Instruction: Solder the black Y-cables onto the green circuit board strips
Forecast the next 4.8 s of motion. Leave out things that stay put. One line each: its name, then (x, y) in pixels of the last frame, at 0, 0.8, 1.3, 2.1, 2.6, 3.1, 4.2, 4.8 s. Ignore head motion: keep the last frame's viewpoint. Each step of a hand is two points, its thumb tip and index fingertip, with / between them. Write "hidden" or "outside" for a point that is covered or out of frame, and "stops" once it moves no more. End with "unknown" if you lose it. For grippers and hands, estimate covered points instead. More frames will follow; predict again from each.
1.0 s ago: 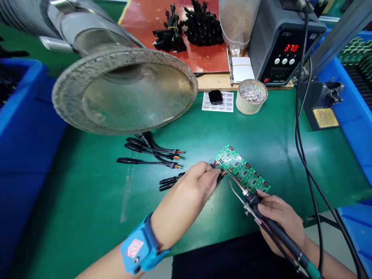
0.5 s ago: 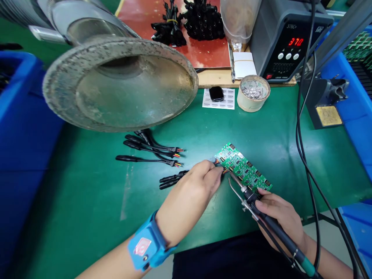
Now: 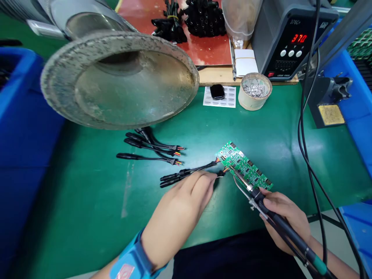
soldering iron: (277, 221) (274, 223) (277, 223) (275, 223) (272, 222) hidden (282, 207) (265, 201)
black Y-cable: (201, 189) (198, 187) (197, 185) (200, 187) (202, 187) (202, 186) (185, 183) (185, 183)
black Y-cable: (149, 159) (149, 159) (149, 159) (149, 159) (149, 159) (149, 159) (148, 160) (131, 152)
left hand: (213, 187)/(216, 180) (214, 183)/(223, 179) (211, 184)/(222, 180) (224, 176)/(223, 177) (225, 177)/(224, 179) (224, 179)/(224, 177) (167, 167)/(174, 159) (148, 140)/(159, 127)

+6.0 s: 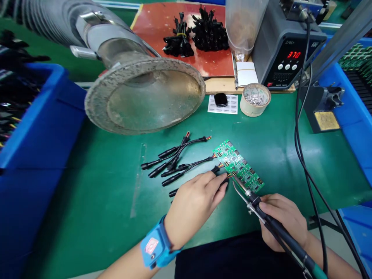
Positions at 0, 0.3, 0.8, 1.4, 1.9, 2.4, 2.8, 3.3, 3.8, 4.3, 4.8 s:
soldering iron: (274, 226) (272, 225) (268, 228) (270, 227) (268, 226) (269, 225) (266, 224) (268, 224) (267, 223) (279, 222) (273, 223)
right hand: (266, 219)/(262, 207) (264, 218)/(259, 205) (260, 223)/(255, 208) (264, 220)/(259, 206) (258, 220)/(255, 204) (259, 219)/(255, 202) (257, 219)/(254, 201) (258, 216)/(253, 202) (257, 216)/(253, 201) (269, 211)/(264, 201) (260, 218)/(254, 202)

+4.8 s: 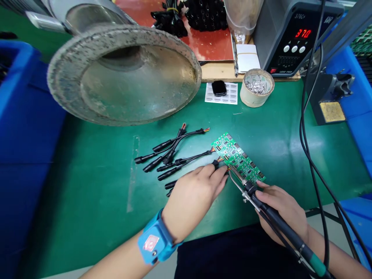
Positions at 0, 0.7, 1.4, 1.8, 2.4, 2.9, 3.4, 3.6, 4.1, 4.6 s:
soldering iron: (274, 218) (282, 216) (272, 217) (277, 219) (280, 219) (277, 218) (272, 220) (270, 220) (270, 222) (273, 222)
right hand: (261, 212)/(255, 197) (272, 209)/(268, 201) (256, 214)/(254, 197) (264, 214)/(259, 200) (267, 217)/(267, 205) (264, 216)/(261, 203) (261, 218)/(257, 203) (260, 220)/(258, 203) (258, 221)/(256, 204) (262, 219)/(259, 204)

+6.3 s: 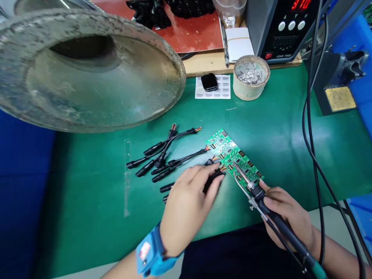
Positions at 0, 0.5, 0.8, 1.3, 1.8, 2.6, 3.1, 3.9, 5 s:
soldering iron: (277, 219) (278, 220) (280, 221) (279, 221) (279, 221) (280, 221) (290, 215) (301, 198) (283, 200)
black Y-cable: (194, 185) (192, 175) (191, 177) (191, 176) (193, 179) (193, 180) (199, 183) (199, 168) (195, 177)
left hand: (222, 178)/(222, 167) (218, 177)/(221, 177) (214, 185)/(222, 186) (218, 183)/(223, 174) (221, 175)/(220, 179) (222, 171)/(217, 172) (224, 171)/(220, 169) (221, 165)/(219, 172) (214, 180)/(229, 168)
right hand: (264, 218)/(265, 202) (265, 218)/(266, 205) (268, 221)/(267, 209) (269, 221)/(266, 207) (270, 222)/(268, 206) (267, 222)/(268, 207) (273, 211)/(279, 197) (285, 192)/(292, 180) (267, 189)/(272, 177)

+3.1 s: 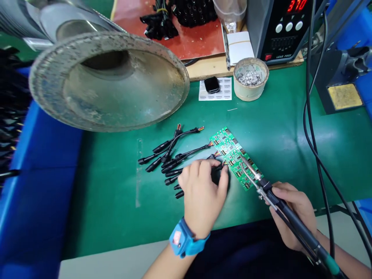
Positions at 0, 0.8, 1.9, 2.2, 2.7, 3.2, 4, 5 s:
soldering iron: (286, 212) (298, 196) (279, 197) (274, 197) (275, 210) (272, 212) (271, 217) (275, 215)
green circuit board strip: (235, 158) (235, 156) (232, 156) (231, 156) (233, 156) (234, 156) (225, 153) (225, 153)
black Y-cable: (200, 179) (200, 165) (196, 174) (196, 174) (194, 175) (193, 175) (193, 174) (192, 178)
left hand: (224, 168)/(221, 166) (221, 163)/(219, 170) (214, 177)/(229, 166) (215, 179)/(225, 165) (217, 173)/(216, 167) (223, 173)/(220, 173) (225, 169)/(218, 173) (208, 184)/(219, 171)
right hand: (270, 209)/(275, 194) (282, 190)/(289, 178) (264, 186)/(269, 175) (260, 189)/(265, 177) (258, 206)/(263, 195) (257, 207)/(259, 200) (254, 209)/(254, 201) (259, 206)/(263, 198)

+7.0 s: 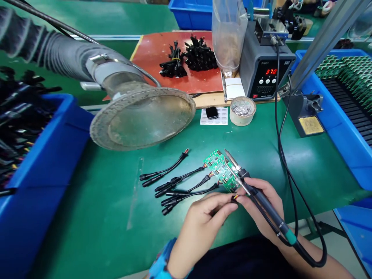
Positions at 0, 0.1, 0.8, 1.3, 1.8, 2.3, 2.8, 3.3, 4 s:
soldering iron: (262, 201) (262, 200) (257, 203) (253, 208) (270, 210) (277, 245) (273, 243) stops
green circuit board strip: (223, 170) (223, 170) (223, 170) (223, 170) (229, 175) stops
black Y-cable: (220, 213) (224, 221) (223, 218) (213, 216) (205, 227) (207, 229) stops
left hand: (235, 204)/(239, 202) (236, 204)/(239, 204) (232, 201)/(233, 195) (229, 202)/(234, 201) (224, 199)/(221, 193) (226, 204)/(226, 200) stops
right hand: (239, 201)/(245, 182) (240, 199)/(245, 182) (233, 198)/(236, 181) (232, 200)/(229, 186) (252, 204)/(253, 194) (268, 236)/(260, 226) (263, 231)/(255, 221) (263, 232)/(255, 221) (261, 233)/(253, 223)

